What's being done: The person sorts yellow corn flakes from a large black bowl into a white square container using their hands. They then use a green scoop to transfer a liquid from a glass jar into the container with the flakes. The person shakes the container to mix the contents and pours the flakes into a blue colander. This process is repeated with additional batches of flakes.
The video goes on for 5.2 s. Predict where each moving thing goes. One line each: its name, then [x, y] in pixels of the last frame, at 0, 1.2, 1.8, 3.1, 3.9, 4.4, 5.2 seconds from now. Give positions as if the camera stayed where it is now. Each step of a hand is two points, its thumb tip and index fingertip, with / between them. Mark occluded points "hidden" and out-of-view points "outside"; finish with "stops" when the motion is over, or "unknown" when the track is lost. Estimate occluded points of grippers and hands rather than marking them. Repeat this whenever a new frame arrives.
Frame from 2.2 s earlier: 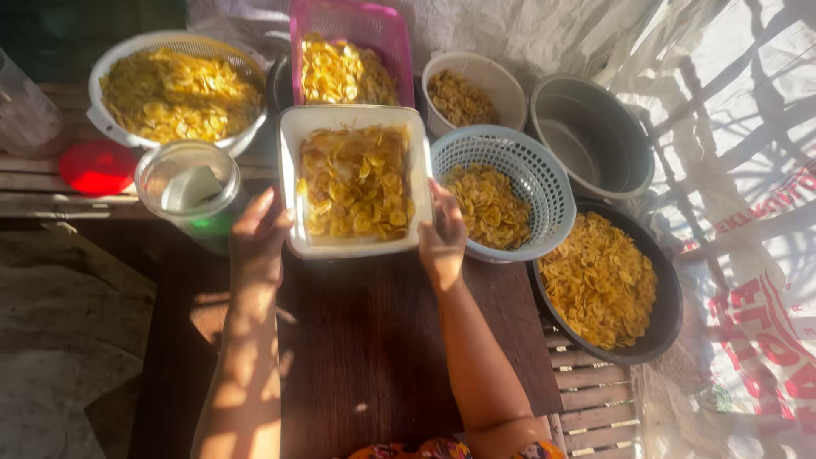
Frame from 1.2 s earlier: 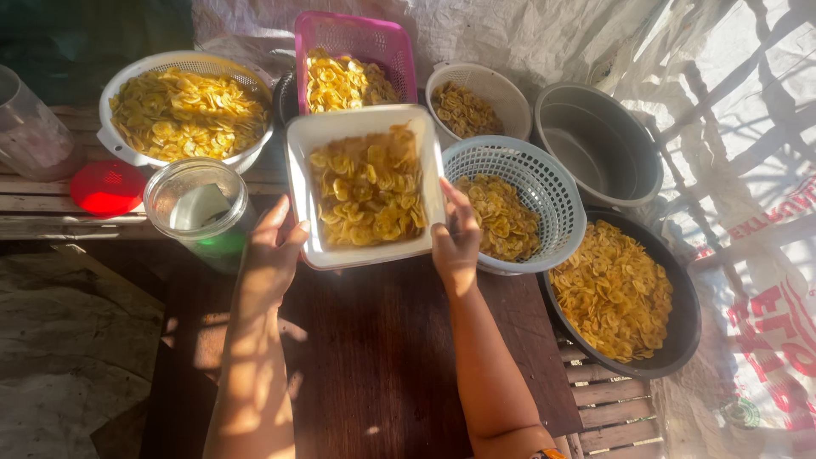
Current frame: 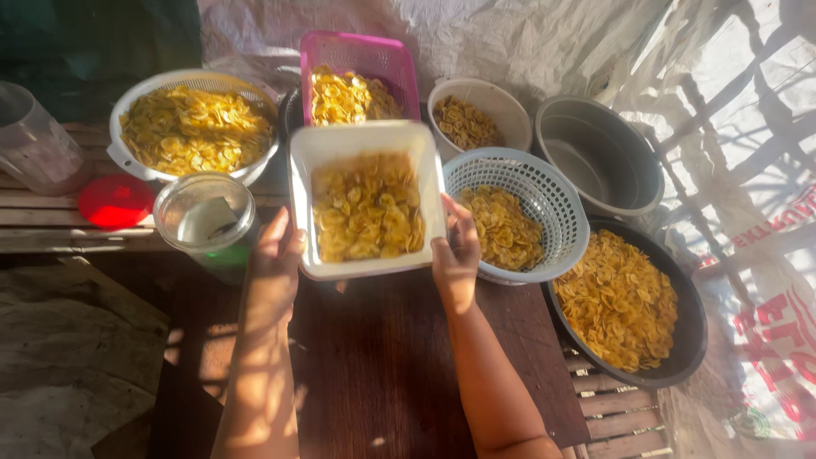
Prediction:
white square plastic container: [367, 199] [365, 228] [365, 212] [367, 219] [366, 214] [365, 228] [367, 231]
left hand: [302, 226]/[287, 204] [308, 243]/[301, 222] [301, 233]/[295, 213] [306, 236]/[308, 221] [305, 229]/[299, 206] [308, 236]/[310, 215] [307, 239]/[307, 223]
right hand: [437, 243]/[445, 201] [433, 246]/[430, 210] [435, 246]/[437, 206] [436, 249]/[438, 210] [437, 242]/[437, 203] [433, 245]/[432, 207] [434, 245]/[433, 210]

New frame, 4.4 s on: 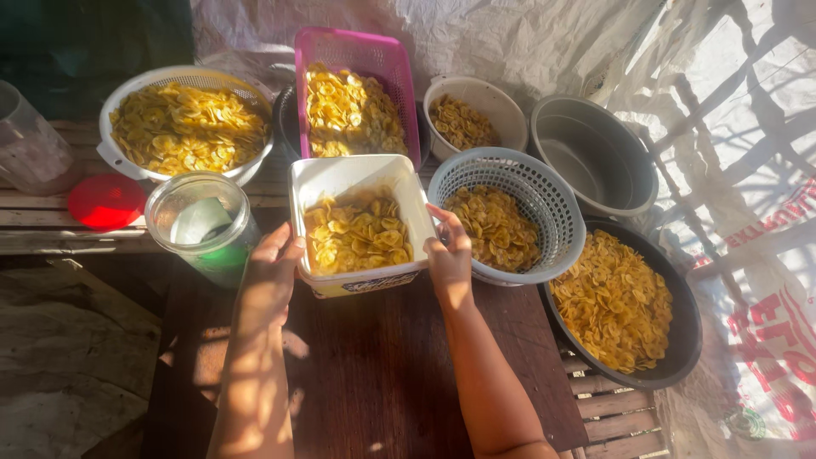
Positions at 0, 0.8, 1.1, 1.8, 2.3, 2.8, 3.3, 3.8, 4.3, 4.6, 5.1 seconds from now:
white square plastic container: [360, 226] [362, 228] [357, 214] [360, 201] [363, 195] [363, 196] [358, 207] [358, 217] [361, 228] [360, 203] [358, 226]

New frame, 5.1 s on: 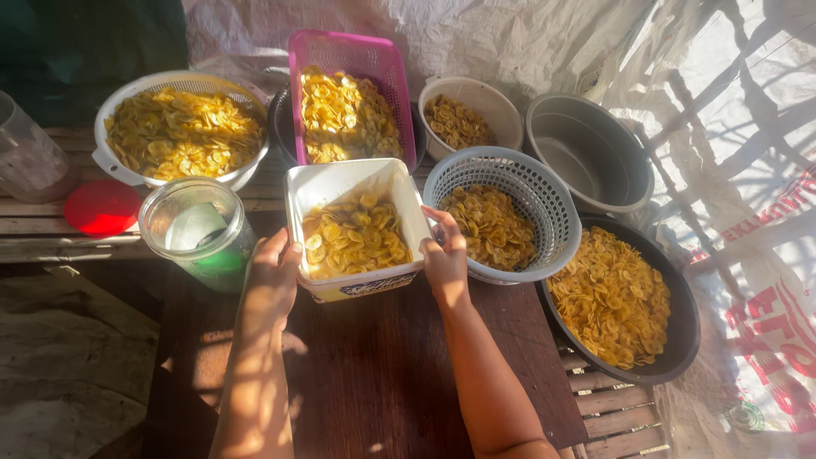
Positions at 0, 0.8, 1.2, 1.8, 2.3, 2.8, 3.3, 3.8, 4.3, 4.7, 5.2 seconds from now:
white square plastic container: [356, 229] [356, 229] [357, 205] [355, 213] [359, 200] [355, 205] [352, 214] [351, 221] [352, 235] [353, 198] [351, 205]
left hand: [298, 241]/[300, 228] [300, 241]/[303, 225] [298, 243]/[300, 228] [296, 250]/[296, 239] [298, 242]/[297, 224] [293, 239]/[297, 225] [293, 239]/[296, 226] [293, 242]/[294, 221] [294, 248]/[295, 235] [292, 240]/[295, 225] [285, 239]/[284, 225]

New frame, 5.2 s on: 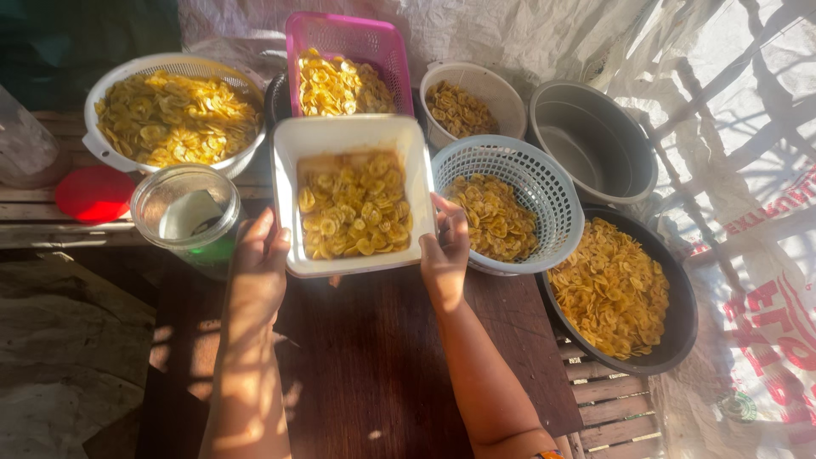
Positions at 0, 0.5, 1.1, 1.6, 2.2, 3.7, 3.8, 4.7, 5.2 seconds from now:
white square plastic container: [353, 195] [353, 203] [355, 195] [356, 197] [353, 195] [487, 75] [527, 83] [576, 142] [579, 152]
left hand: [286, 228]/[284, 213] [288, 231]/[289, 214] [287, 232]/[291, 222] [287, 230]/[284, 216] [290, 238]/[280, 221] [415, 132]/[400, 120] [440, 155]/[409, 129] [435, 206]/[437, 192] [436, 205]/[438, 195]
right hand: [426, 242]/[432, 205] [426, 237]/[428, 200] [426, 240]/[435, 203] [428, 241]/[434, 202] [426, 239]/[431, 204] [576, 108]/[582, 59] [617, 107]/[624, 61] [598, 184]/[585, 173] [607, 200]/[594, 188]

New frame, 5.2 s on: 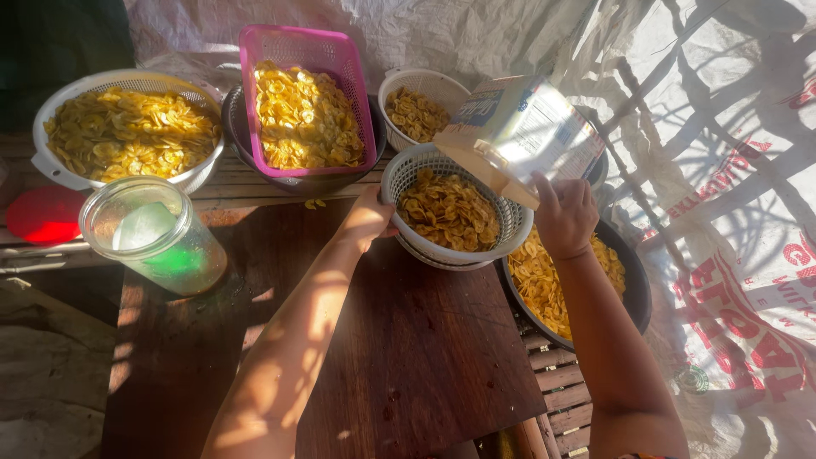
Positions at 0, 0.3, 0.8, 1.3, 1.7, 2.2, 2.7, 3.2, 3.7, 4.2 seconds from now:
white square plastic container: [520, 140] [517, 135] [524, 146] [528, 141] [527, 142] [539, 138] [345, 167] [310, 259] [322, 278] [303, 281]
pink rectangular strainer basket: [307, 102] [307, 102] [307, 102] [307, 102] [307, 102] [307, 102] [307, 102] [312, 99] [331, 103] [416, 28]
left hand: [393, 203]/[396, 193] [394, 201]/[389, 188] [394, 202]/[396, 192] [394, 196]/[390, 183] [393, 197]/[390, 185] [392, 197]/[378, 177] [291, 210]/[282, 190] [256, 280]/[250, 266] [268, 303]/[255, 275] [248, 311]/[235, 279]
right hand: [551, 184]/[536, 174] [547, 182]/[538, 177] [557, 191]/[540, 177] [558, 187]/[543, 173] [559, 189]/[544, 177] [596, 182]/[586, 158] [412, 178]/[411, 146] [366, 92]/[373, 98] [378, 100]/[381, 107] [476, 34]/[474, 39]

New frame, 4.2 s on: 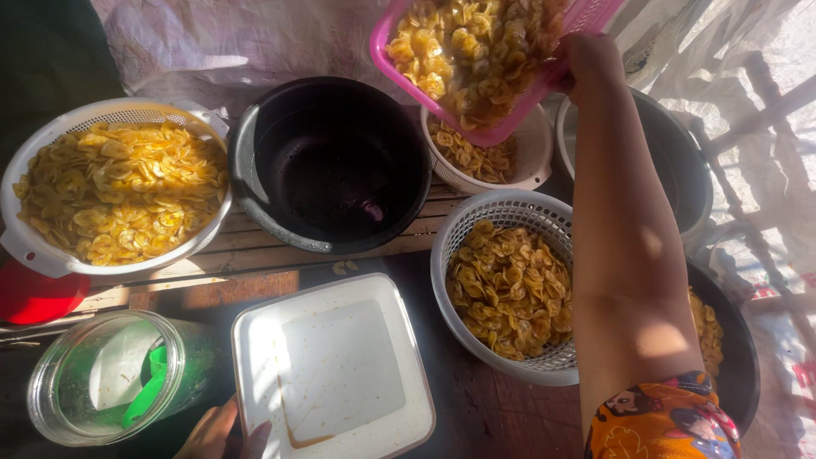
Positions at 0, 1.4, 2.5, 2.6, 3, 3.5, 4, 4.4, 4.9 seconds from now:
pink rectangular strainer basket: [491, 48] [515, 38] [459, 65] [366, 100] [324, 139] [335, 149] [335, 149] [325, 140] [331, 145]
light blue round colander: [516, 286] [516, 286] [516, 286] [516, 286] [516, 286] [530, 282] [536, 288] [569, 258] [575, 258]
left hand: [266, 423]/[250, 376] [250, 430]/[243, 381] [257, 436]/[244, 391] [259, 442]/[245, 396] [269, 446]/[247, 399] [215, 427]/[189, 370] [319, 138]/[281, 106] [281, 177]/[261, 169] [258, 186]/[265, 189]
right hand: [563, 42]/[558, 47] [557, 73]/[588, 19] [518, 59]/[515, 54] [444, 83]/[447, 77] [385, 109]/[395, 112] [580, 220]/[603, 207] [612, 277]/[613, 253] [666, 225]/[669, 193] [672, 209]/[671, 178]

